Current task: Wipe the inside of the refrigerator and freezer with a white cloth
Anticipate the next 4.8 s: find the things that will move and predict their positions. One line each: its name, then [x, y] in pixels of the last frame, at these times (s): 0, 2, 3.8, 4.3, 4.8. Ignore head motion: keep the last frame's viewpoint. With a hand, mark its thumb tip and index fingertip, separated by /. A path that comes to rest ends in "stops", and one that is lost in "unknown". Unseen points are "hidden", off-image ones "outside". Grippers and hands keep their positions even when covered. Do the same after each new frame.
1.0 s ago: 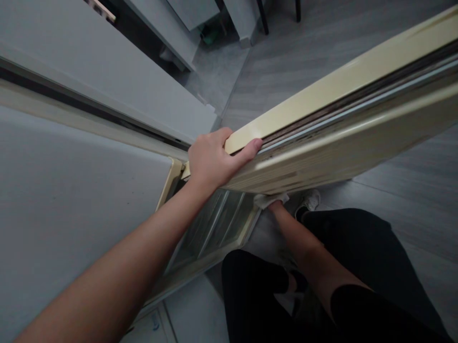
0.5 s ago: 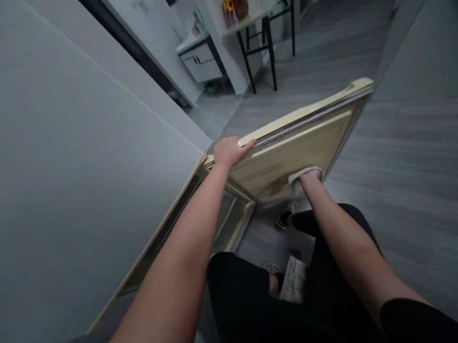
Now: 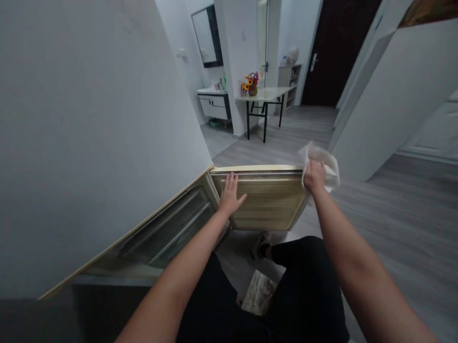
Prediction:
cream freezer door: [263, 198] [252, 245] [253, 234] [247, 237] [261, 210]
white cloth: [320, 165] [285, 247] [291, 232] [280, 239] [300, 200]
patterned pack of wipes: [260, 291] hidden [293, 328] [292, 328] [298, 342]
right hand: [306, 165]/[304, 167] [283, 246]/[293, 237] [283, 234]/[297, 226] [278, 247]/[289, 235] [296, 202]/[306, 193]

